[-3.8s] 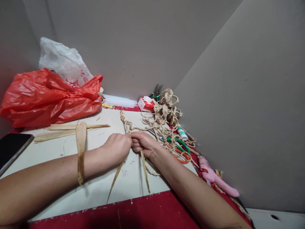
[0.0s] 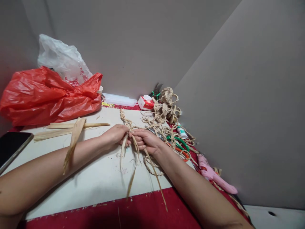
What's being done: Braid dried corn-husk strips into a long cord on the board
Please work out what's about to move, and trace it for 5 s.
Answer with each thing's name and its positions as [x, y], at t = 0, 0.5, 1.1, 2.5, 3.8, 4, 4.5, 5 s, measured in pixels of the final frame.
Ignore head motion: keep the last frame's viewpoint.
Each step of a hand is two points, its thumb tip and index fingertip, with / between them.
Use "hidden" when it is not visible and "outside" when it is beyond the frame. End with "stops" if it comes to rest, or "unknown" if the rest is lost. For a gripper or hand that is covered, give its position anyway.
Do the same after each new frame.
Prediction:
left hand: [130, 130]/[129, 135] [131, 137]/[127, 140] [130, 136]/[126, 140] [128, 143]/[125, 148] [130, 137]/[130, 142] [130, 136]/[128, 141] [130, 138]/[128, 142] [132, 140]/[130, 142]
right hand: [131, 134]/[134, 137] [130, 137]/[131, 143] [131, 142]/[132, 150] [128, 137]/[137, 141] [129, 136]/[131, 142] [129, 137]/[132, 143] [134, 138]/[137, 143] [128, 157]/[134, 164]

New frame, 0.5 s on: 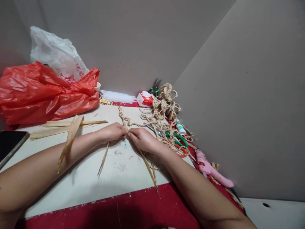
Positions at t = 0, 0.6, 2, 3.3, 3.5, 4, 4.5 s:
left hand: [129, 134]/[125, 137] [128, 133]/[124, 137] [127, 140]/[123, 145] [128, 134]/[129, 139] [128, 133]/[127, 138] [129, 135]/[126, 139] [130, 137]/[128, 139]
right hand: [129, 134]/[130, 140] [129, 139]/[131, 146] [127, 134]/[135, 137] [127, 133]/[129, 139] [128, 134]/[130, 140] [132, 135]/[136, 140] [127, 154]/[132, 161]

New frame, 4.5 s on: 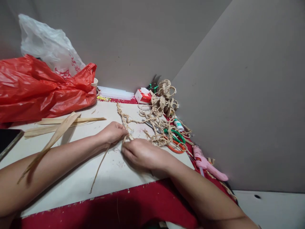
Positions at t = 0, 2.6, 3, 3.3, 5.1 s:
braided corn-husk cord: [126, 124] [121, 120] [124, 121] [125, 122] [124, 124]
wide dried corn-husk strip: [51, 142] [151, 168] [133, 166] [122, 167] [126, 152]
right hand: [125, 151]/[130, 157] [138, 139]/[139, 134] [131, 152]/[133, 148] [128, 142]/[132, 149] [135, 156]/[138, 156]

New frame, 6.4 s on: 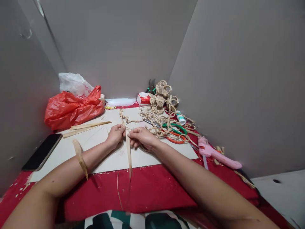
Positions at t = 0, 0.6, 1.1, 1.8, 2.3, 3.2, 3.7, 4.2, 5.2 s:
narrow dried corn-husk strip: [129, 151] [126, 157] [121, 157] [122, 156] [134, 131] [128, 132] [130, 113] [137, 126] [142, 141]
right hand: [128, 134]/[129, 137] [126, 137]/[129, 140] [126, 139]/[128, 143] [127, 138]/[128, 141] [144, 115]/[146, 120] [126, 135]/[132, 139] [123, 107]/[123, 110] [132, 121]/[135, 122] [130, 124]/[133, 125]

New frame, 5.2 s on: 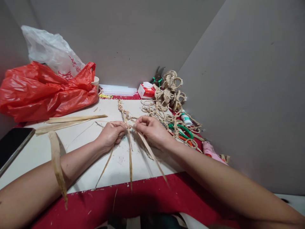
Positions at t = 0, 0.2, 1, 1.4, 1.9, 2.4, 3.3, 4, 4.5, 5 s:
narrow dried corn-husk strip: [149, 151] [153, 144] [158, 141] [156, 134] [148, 150] [147, 149] [148, 144] [146, 141] stops
right hand: [134, 126]/[137, 126] [140, 124]/[143, 123] [142, 131]/[146, 129] [144, 124]/[147, 125] [131, 128]/[134, 130] [132, 131]/[134, 134] [127, 118]/[132, 123] [129, 127]/[131, 128] [131, 127]/[134, 129] [134, 128]/[141, 132]

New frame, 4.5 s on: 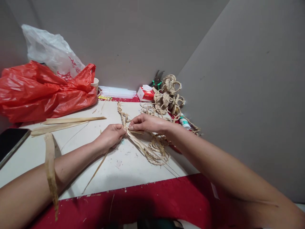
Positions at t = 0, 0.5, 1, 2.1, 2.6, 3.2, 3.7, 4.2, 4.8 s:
left hand: [128, 129]/[126, 135] [128, 128]/[126, 136] [127, 130]/[120, 137] [122, 132]/[118, 137] [123, 141]/[124, 142] [119, 129]/[119, 132] [121, 131]/[122, 137] [123, 133]/[121, 138] [124, 134]/[119, 137]
right hand: [129, 130]/[133, 132] [133, 131]/[140, 135] [127, 137]/[128, 142] [120, 129]/[127, 134] [120, 129]/[127, 135] [122, 133]/[124, 135] [121, 132]/[124, 136] [125, 133]/[128, 139] [119, 155]/[125, 161]

